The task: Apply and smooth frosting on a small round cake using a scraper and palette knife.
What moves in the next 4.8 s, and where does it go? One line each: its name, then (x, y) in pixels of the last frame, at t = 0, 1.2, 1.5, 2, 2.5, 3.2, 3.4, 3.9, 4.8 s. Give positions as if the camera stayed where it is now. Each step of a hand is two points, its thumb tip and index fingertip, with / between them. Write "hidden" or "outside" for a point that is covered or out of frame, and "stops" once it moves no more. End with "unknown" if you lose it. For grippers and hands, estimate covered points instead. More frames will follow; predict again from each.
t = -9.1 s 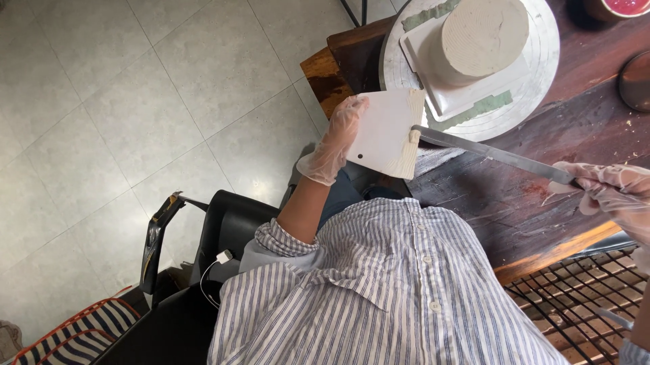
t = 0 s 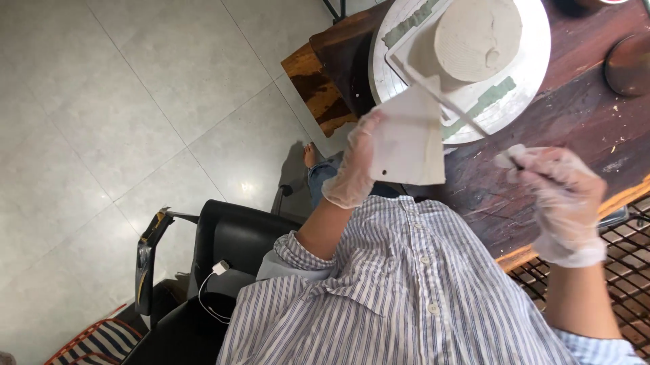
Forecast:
white plastic cake scraper: (409, 137) (376, 147) (370, 131) (330, 133) (321, 144) (345, 146) (353, 151) (356, 153) (351, 145)
long metal palette knife: (459, 114) (491, 172) (486, 192) (519, 133) (510, 128) (531, 125) (524, 107) (509, 86) (497, 83)
round metal cake turntable: (460, 57) (460, 57) (460, 57) (460, 57) (460, 57) (460, 57) (460, 86) (457, 85) (451, 82)
small round frosted cake on a square board: (475, 41) (475, 41) (475, 41) (475, 41) (475, 41) (475, 41) (470, 65) (468, 65) (462, 61)
left hand: (373, 115)/(387, 109) (355, 109)/(353, 108) (347, 101)/(351, 102) (302, 122)/(314, 120) (295, 136)/(306, 135) (326, 134)/(340, 130) (337, 135)/(356, 131) (340, 137)/(360, 135) (333, 129)/(346, 132)
right hand: (520, 172)/(521, 159) (558, 194)/(538, 186) (543, 208)/(528, 204) (556, 180)/(546, 173) (541, 178)/(548, 167) (535, 187)/(549, 167) (539, 169)/(546, 149) (530, 147)/(527, 132) (521, 136)/(517, 128)

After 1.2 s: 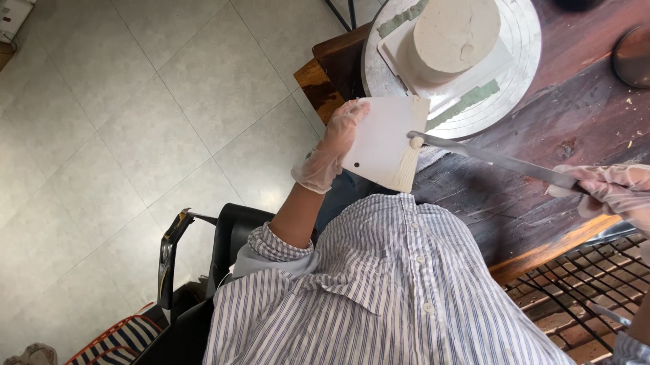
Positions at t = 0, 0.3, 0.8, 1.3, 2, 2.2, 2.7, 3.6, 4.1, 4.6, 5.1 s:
white plastic cake scraper: (386, 141) (379, 124) (340, 129) (332, 141) (356, 142) (364, 146) (367, 148) (361, 141) (358, 127) (346, 116) (359, 134)
long metal palette knife: (508, 162) (501, 182) (532, 118) (524, 115) (543, 109) (533, 90) (518, 70) (503, 67) (500, 57) (508, 57) (492, 57)
round metal cake turntable: (452, 55) (452, 55) (452, 55) (452, 55) (452, 55) (460, 70) (456, 69) (450, 67) stops
small round frosted cake on a square board: (454, 36) (454, 36) (454, 36) (454, 36) (454, 36) (464, 47) (460, 46) (455, 43) stops
left hand: (363, 104)/(362, 103) (354, 95)/(359, 97) (311, 119)/(324, 117) (306, 133)/(317, 133) (337, 130)/(352, 126) (347, 131)/(366, 126) (350, 133)/(370, 130) (343, 125)/(357, 127) (337, 112)/(351, 112) (327, 105)/(342, 103) (342, 117)/(363, 117)
right hand: (582, 183)/(560, 175) (563, 197)/(547, 194) (574, 166)/(563, 159) (560, 165)/(566, 153) (550, 173)/(563, 151) (553, 154)/(558, 132) (543, 132)/(540, 116) (532, 121)/(528, 112) (536, 106)/(528, 97) (541, 102)/(539, 95) (539, 105)/(531, 95)

